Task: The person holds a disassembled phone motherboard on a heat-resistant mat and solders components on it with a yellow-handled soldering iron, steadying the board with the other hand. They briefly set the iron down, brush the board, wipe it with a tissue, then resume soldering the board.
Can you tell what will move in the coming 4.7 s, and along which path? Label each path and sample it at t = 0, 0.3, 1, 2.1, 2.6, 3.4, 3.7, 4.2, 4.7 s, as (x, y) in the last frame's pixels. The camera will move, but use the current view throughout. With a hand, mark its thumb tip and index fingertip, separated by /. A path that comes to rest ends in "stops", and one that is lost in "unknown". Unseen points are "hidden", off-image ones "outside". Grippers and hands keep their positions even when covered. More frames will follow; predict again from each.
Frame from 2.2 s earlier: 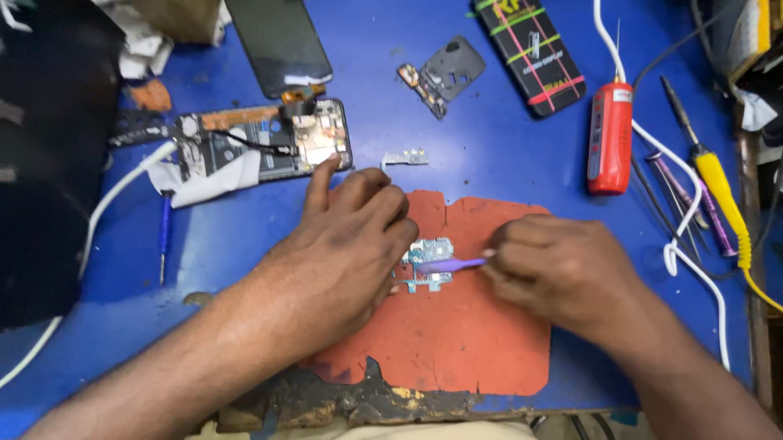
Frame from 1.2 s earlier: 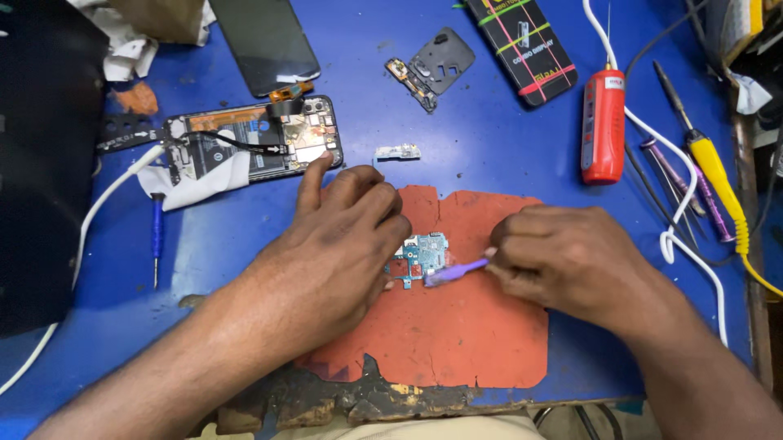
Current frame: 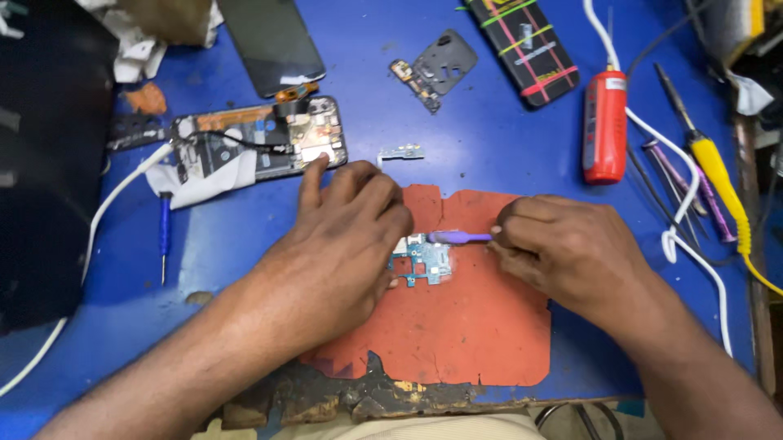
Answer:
purple toothbrush: (502, 237) (508, 240) (493, 238) (489, 259) (485, 253) (590, 228) (585, 226) (571, 218) (571, 218)
white tissue: (206, 182) (206, 182) (206, 182) (206, 182) (206, 182) (206, 182) (206, 182) (201, 185) (302, 168)
blue-green phone motherboard: (416, 258) (415, 257) (415, 256) (413, 257) (413, 257) (426, 260) (425, 259) (434, 260) (433, 258)
left hand: (386, 273)/(393, 232) (389, 273)/(395, 231) (378, 271)/(395, 231) (377, 275)/(395, 229) (380, 277)/(392, 233) (406, 272)/(408, 234) (394, 274)/(411, 230) (408, 258)/(431, 223) (392, 266)/(418, 230)
right hand: (488, 251)/(500, 242) (490, 254)/(500, 247) (488, 257)/(507, 255) (486, 268)/(501, 261) (483, 273)/(493, 265) (579, 217)/(589, 198) (511, 192)/(503, 178) (248, 187)/(237, 178) (327, 167)/(339, 166)

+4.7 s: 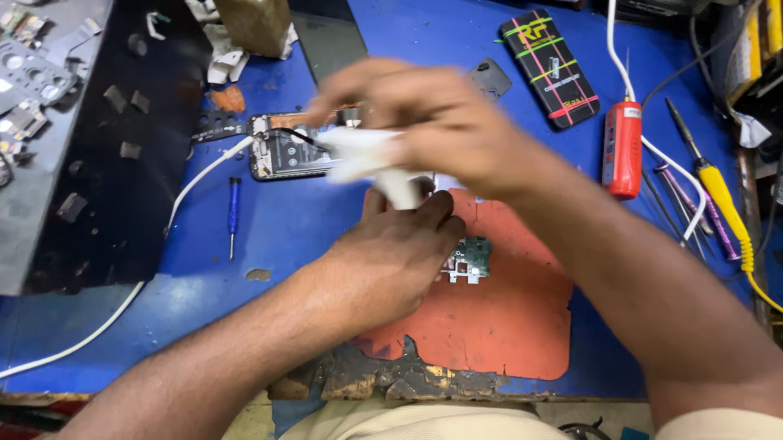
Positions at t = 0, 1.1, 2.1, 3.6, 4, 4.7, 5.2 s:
white tissue: (373, 159) (464, 254) (485, 252) (499, 246) (480, 252) (449, 270) (453, 250)
left hand: (421, 264)/(448, 232) (431, 266)/(443, 235) (430, 264)/(444, 228) (425, 266)/(444, 230) (433, 267)/(442, 233) (398, 264)/(438, 238) (414, 270)/(437, 238)
right hand: (390, 161)/(396, 163) (472, 305)/(461, 263) (478, 300)/(469, 263) (504, 294)/(485, 264) (501, 293)/(484, 258) (466, 312)/(449, 279) (468, 303)/(454, 267)

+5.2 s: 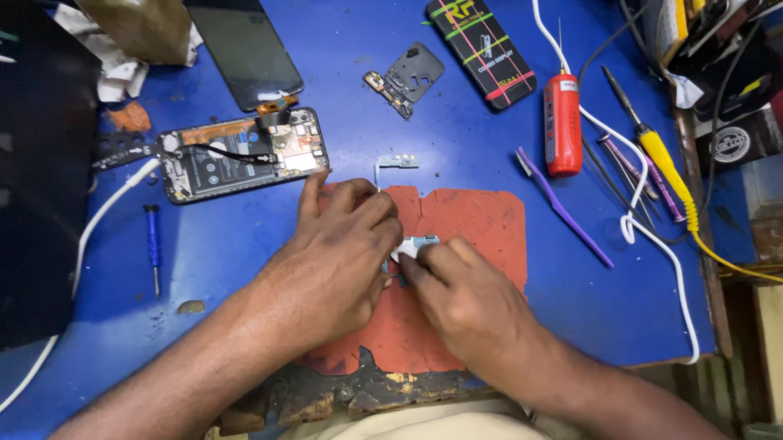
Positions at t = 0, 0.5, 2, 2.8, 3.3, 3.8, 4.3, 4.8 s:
purple toothbrush: (560, 210) (560, 210) (560, 210) (560, 210) (560, 210) (560, 210) (560, 210) (504, 248)
white tissue: (406, 249) (416, 253) (448, 261) (435, 263) (536, 246) (557, 253) (573, 243) (573, 243)
left hand: (371, 274)/(390, 238) (375, 270)/(398, 221) (374, 276)/(400, 239) (373, 273)/(401, 239) (384, 286)/(402, 235) (381, 280)/(398, 228) (388, 283)/(398, 226) (379, 273)/(403, 240)
right hand: (430, 300)/(412, 265) (436, 285)/(415, 260) (464, 288)/(444, 260) (457, 305)/(438, 276) (559, 248)/(561, 230) (576, 261)/(584, 249) (576, 207)/(582, 193) (512, 253)/(502, 245)

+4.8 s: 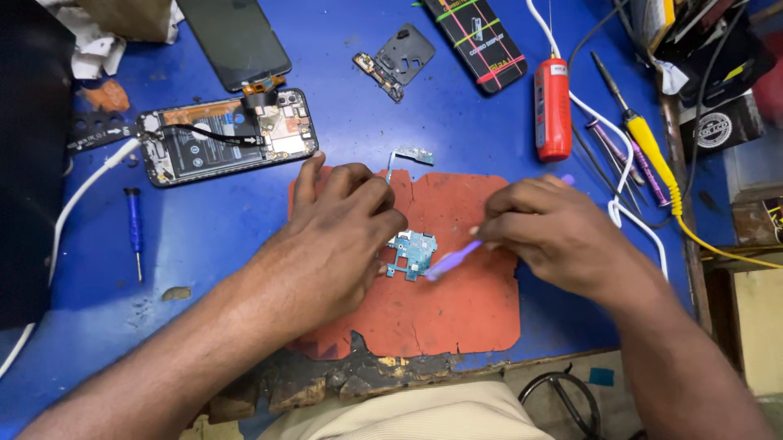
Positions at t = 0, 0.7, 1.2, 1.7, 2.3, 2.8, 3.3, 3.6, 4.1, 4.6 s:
purple toothbrush: (495, 232) (460, 231) (450, 218) (447, 223) (539, 186) stops
yellow-handled soldering iron: (640, 132) (640, 132) (640, 132) (640, 132) (640, 132) (640, 132) (755, 103) (779, 155) (724, 163) (585, 135)
left hand: (370, 260)/(394, 227) (369, 261)/(396, 230) (368, 259)/(396, 230) (372, 263)/(396, 231) (373, 269)/(386, 222) (374, 273)/(384, 215) (383, 269)/(387, 216) (384, 266)/(386, 216) stops
right hand: (502, 239)/(492, 231) (473, 233)/(455, 228) (462, 222)/(446, 217) (459, 223)/(443, 220) (528, 201)/(524, 184) (654, 157)/(655, 149) (761, 145)/(754, 124) outside/(775, 176) (777, 160)/(737, 152) (576, 163)/(568, 131)

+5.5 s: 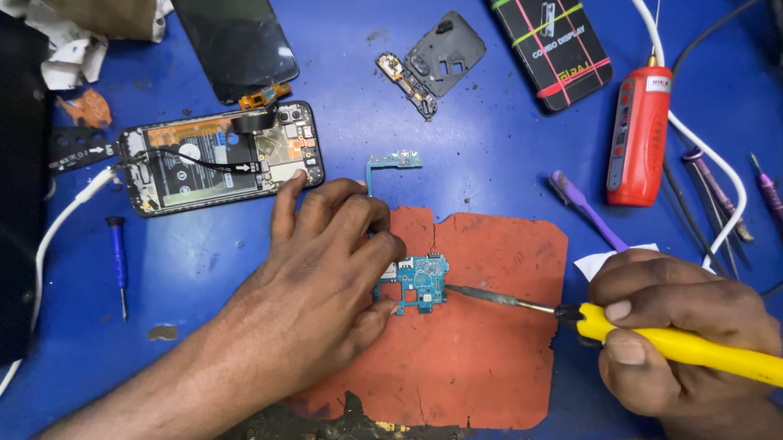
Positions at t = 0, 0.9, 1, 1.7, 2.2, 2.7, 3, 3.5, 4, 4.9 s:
yellow-handled soldering iron: (624, 332) (617, 338) (615, 338) (597, 351) (597, 354) (599, 357) (599, 356) (607, 368) stops
right hand: (616, 331)/(623, 315) (580, 323)/(598, 300) (577, 323)/(600, 301) (530, 305)/(564, 300) (532, 304)/(562, 301) (534, 307)/(564, 304) (534, 312)/(566, 306) (543, 311)/(573, 305) stops

